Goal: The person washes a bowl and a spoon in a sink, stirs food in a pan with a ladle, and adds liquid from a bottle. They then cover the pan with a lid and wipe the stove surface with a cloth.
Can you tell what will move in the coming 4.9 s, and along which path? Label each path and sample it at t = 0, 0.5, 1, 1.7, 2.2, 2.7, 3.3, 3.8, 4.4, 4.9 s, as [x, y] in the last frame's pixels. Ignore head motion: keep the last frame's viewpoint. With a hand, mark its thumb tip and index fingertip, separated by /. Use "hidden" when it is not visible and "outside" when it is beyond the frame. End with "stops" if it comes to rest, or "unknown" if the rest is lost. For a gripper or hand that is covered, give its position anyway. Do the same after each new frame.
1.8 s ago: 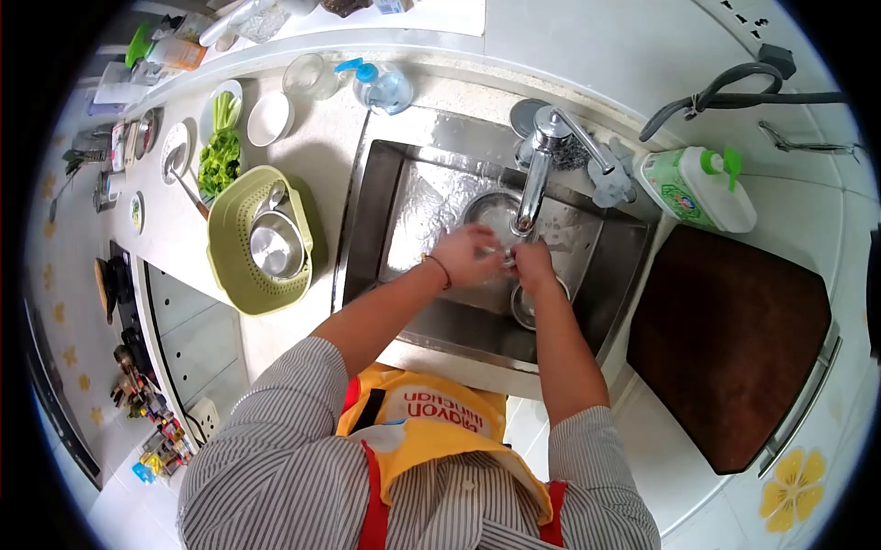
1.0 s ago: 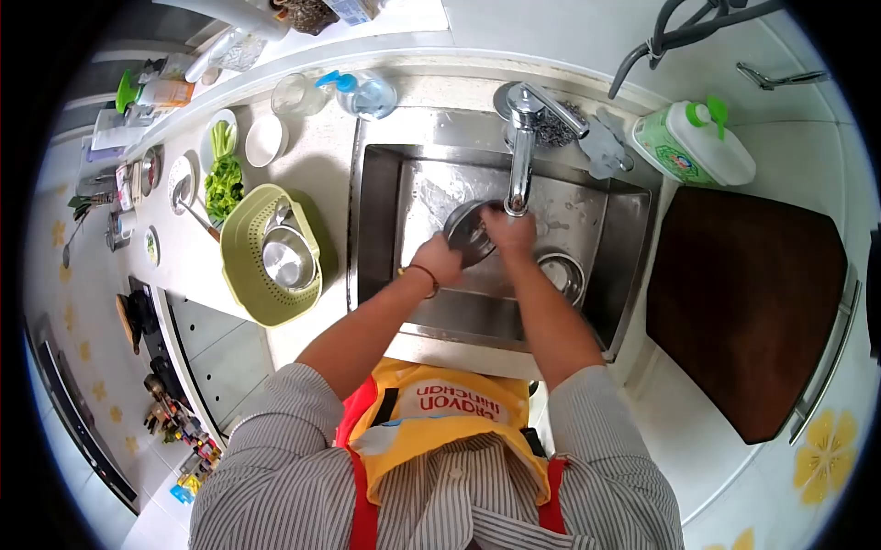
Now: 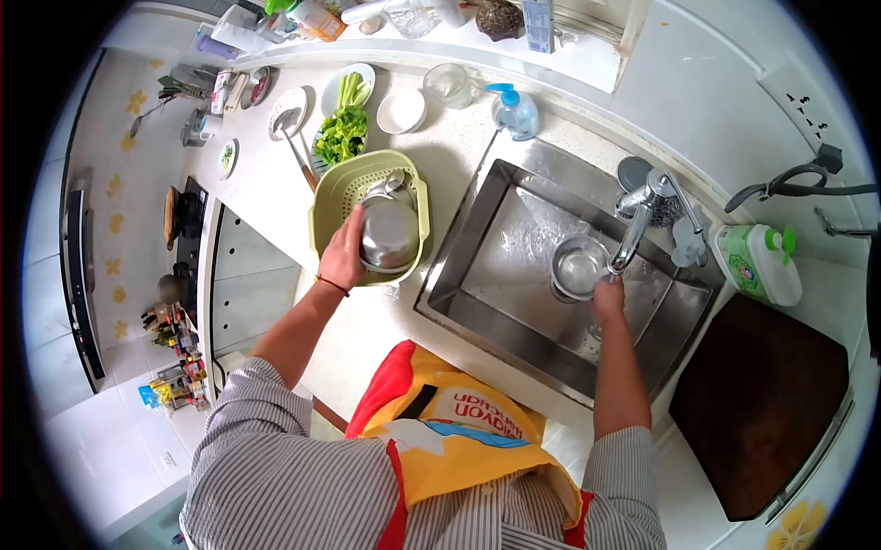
smaller steel bowl: [581, 267] [582, 252] [573, 265] [584, 276] [582, 285] [587, 289] [598, 273] [585, 287] [589, 288] [578, 293]
left hand: [356, 241]/[358, 205] [346, 240]/[359, 210] [562, 257]/[563, 238] [570, 295]/[576, 304] [589, 255]/[593, 249] [580, 266]/[581, 279] [577, 241]/[589, 248] [600, 253]/[588, 270] [590, 272]/[590, 257] [584, 264]/[586, 273]
right hand: [595, 282]/[601, 270] [597, 262]/[601, 255] [587, 287]/[596, 273] [596, 259]/[605, 244] [596, 261]/[581, 269] [594, 273]/[591, 285] [626, 277]/[613, 266] [605, 266]/[603, 266] [605, 259]/[610, 268] [584, 275]/[585, 283]

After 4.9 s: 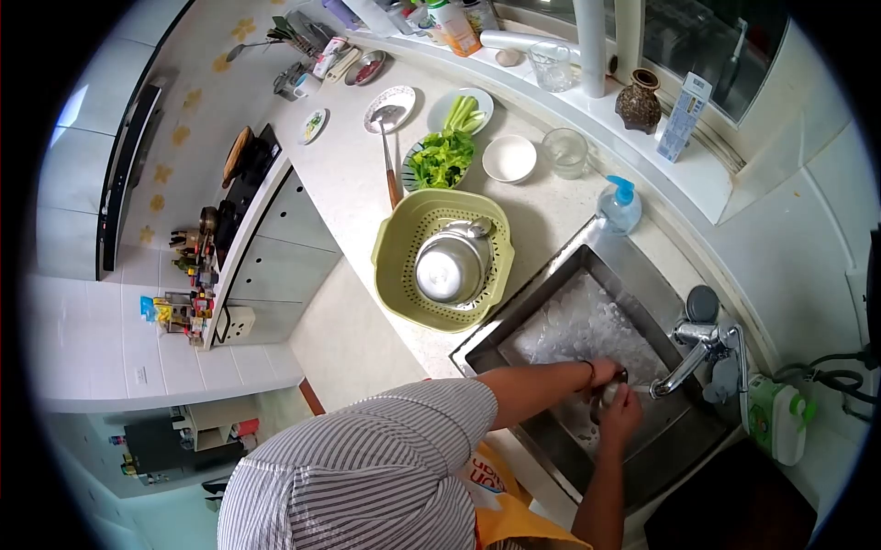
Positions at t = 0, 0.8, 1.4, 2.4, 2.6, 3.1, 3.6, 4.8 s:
smaller steel bowl: [608, 395] [618, 393] [619, 377] [558, 356] [535, 352] [439, 273] [451, 271] [451, 271]
gray dishcloth: [723, 379] [723, 379] [723, 379] [723, 379] [723, 379] [723, 379] [663, 395] [552, 435]
left hand: [621, 367]/[619, 375] [629, 393]/[620, 367] [617, 399]/[626, 391] [552, 344]/[553, 353] [512, 333]/[527, 342] [412, 250]/[427, 257] [432, 285]/[428, 271] [495, 377]/[502, 376]
right hand: [624, 385]/[620, 391] [642, 391]/[633, 391] [643, 384]/[627, 376] [597, 386]/[612, 380] [632, 378]/[629, 376] [661, 385]/[661, 382] [664, 386]/[672, 385] [559, 441]/[559, 433]

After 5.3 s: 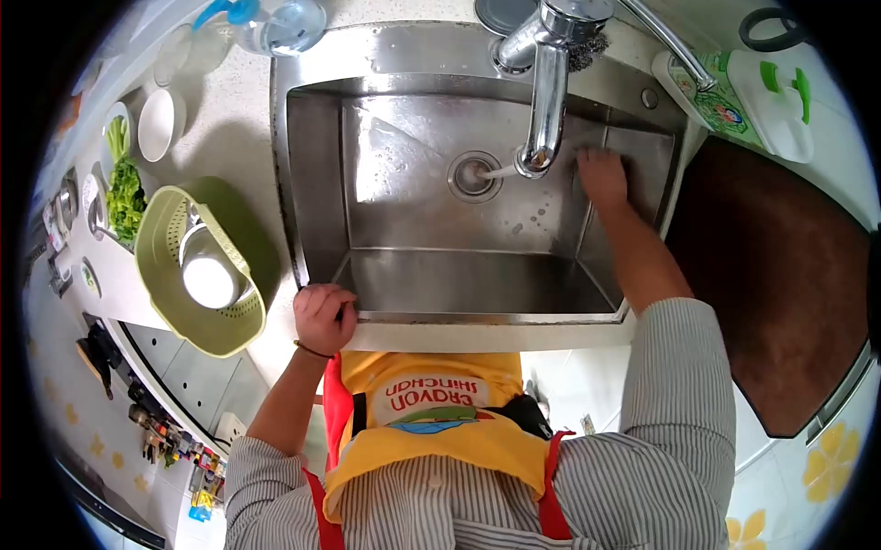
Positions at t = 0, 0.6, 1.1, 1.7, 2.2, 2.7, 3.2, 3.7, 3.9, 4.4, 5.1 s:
gray dishcloth: [586, 154] [497, 285] [564, 271] [518, 167] [501, 184] [514, 180] [602, 84] [369, 127] [336, 53] [419, 158] [499, 275]
left hand: [347, 303]/[350, 299] [340, 307]/[341, 304] [372, 307]/[376, 295] [502, 140]/[508, 126] [494, 173]/[495, 153] [437, 151]/[439, 121] [436, 252]/[440, 231] [375, 314]/[381, 295] [341, 332]/[345, 313] unknown
right hand: [588, 164]/[588, 159] [475, 275]/[473, 272] [562, 293]/[561, 292] [527, 151]/[511, 143] [489, 169]/[477, 157] [510, 191]/[517, 178] [610, 103]/[634, 72] [338, 140]/[365, 108] [348, 69]/[337, 40] [485, 230]/[494, 225] [502, 304]/[513, 292]

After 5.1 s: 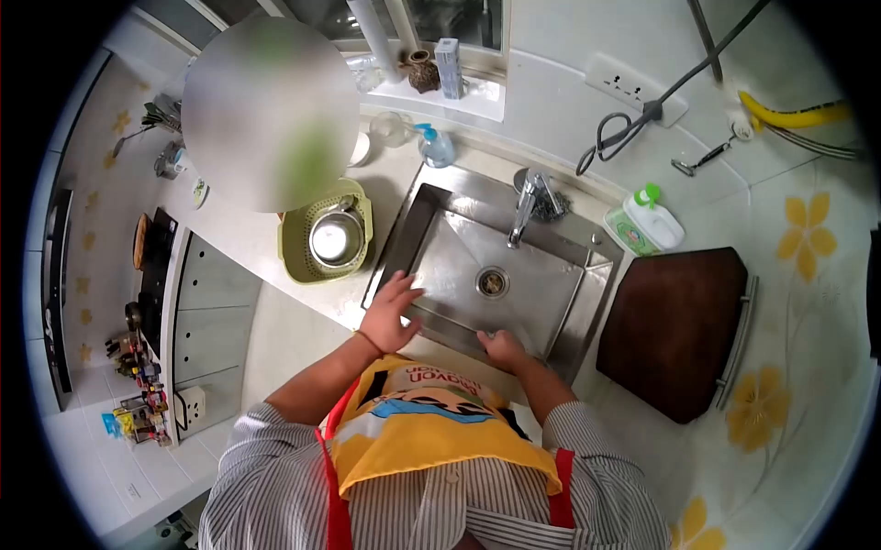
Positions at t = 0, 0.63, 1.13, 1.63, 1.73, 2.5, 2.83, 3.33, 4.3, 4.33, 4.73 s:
gray dishcloth: [486, 334] hidden hidden [555, 270] [548, 271] hidden hidden [532, 310] hidden hidden hidden
left hand: [418, 319]/[422, 291] [315, 349]/[315, 331] [274, 338]/[275, 327] [297, 436]/[299, 432] [302, 433]/[304, 431] [316, 425]/[317, 421] [316, 421]/[317, 416] [320, 458]/[321, 452] [317, 436]/[316, 430] [317, 436]/[316, 430] [312, 424]/[312, 418]
right hand: [482, 337]/[491, 342] [440, 333]/[456, 330] [532, 316]/[541, 315] [552, 273]/[571, 262] [543, 275]/[563, 264] [523, 333]/[523, 333] [508, 342]/[517, 346] [516, 301]/[524, 301] [504, 307]/[516, 307] [513, 298]/[526, 298] [518, 262]/[525, 249]

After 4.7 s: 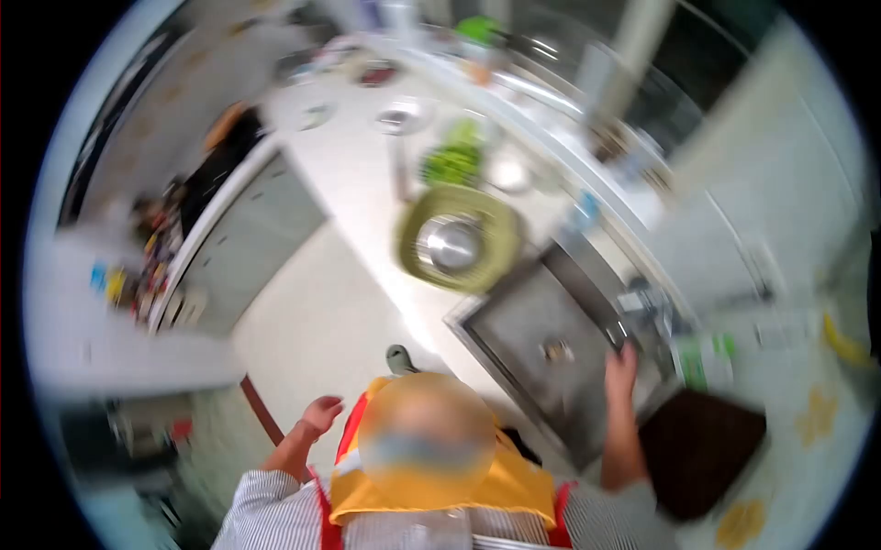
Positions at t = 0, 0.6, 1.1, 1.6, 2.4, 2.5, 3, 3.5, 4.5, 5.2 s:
round wooden lid: [227, 126] [227, 126] [227, 126] [224, 128] [240, 81] [256, 72] [318, 123] [321, 149] stops
steel ladle with wooden handle: [399, 154] [399, 154] [399, 154] [399, 154] [399, 154] [399, 154] [399, 154] [399, 154] [415, 163] [359, 92]
left hand: [341, 407]/[341, 400] [254, 380]/[264, 369] [214, 350]/[215, 356] [229, 317]/[236, 321] [210, 308]/[211, 307] [207, 301]/[208, 300] [204, 190]/[204, 193] [222, 170]/[217, 170] [218, 183]/[218, 177] [211, 157]/[219, 163]
right hand: [608, 352]/[616, 343] [332, 360]/[335, 355] [242, 185]/[243, 180] [210, 117]/[208, 116] [225, 80]/[228, 76] [239, 72]/[243, 69] [303, 114]/[308, 112] [312, 140]/[315, 139] [388, 176]/[399, 167] [323, 116]/[330, 119]

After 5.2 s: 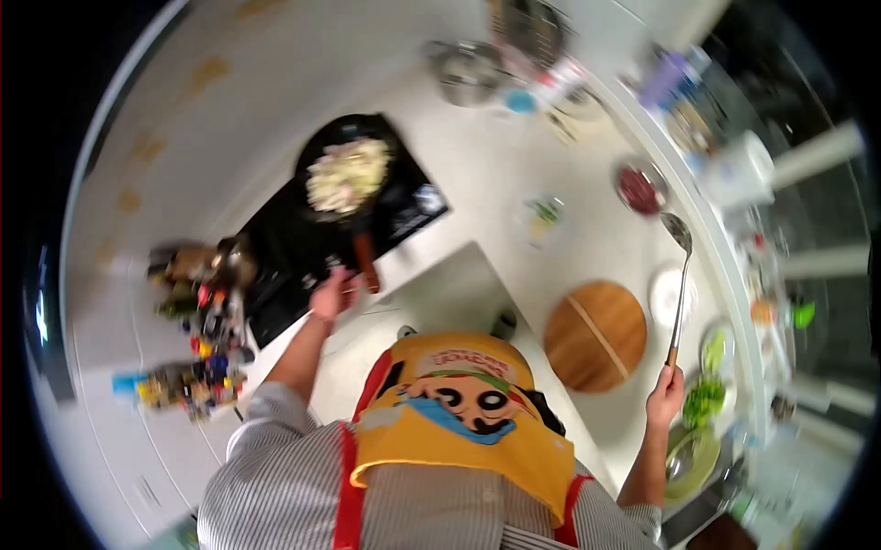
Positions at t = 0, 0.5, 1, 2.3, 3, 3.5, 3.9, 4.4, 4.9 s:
steel ladle with wooden handle: [681, 296] [293, 162] [313, 190] [279, 197] [288, 158] [245, 183] [283, 179] [265, 183] [289, 185]
black wok with wooden handle: [344, 169] [327, 175] stops
left hand: [339, 268]/[353, 274] [354, 270]/[369, 281] [356, 268]/[374, 278] [355, 263]/[368, 273] [346, 264]/[357, 279] stops
right hand: [665, 365]/[665, 363] [359, 165]/[358, 148] [371, 168]/[372, 174] [359, 193]/[347, 182] [351, 165]/[343, 152] [319, 158]/[306, 154] [358, 168]/[347, 159] [341, 166]/[331, 158] [367, 185]/[354, 174]

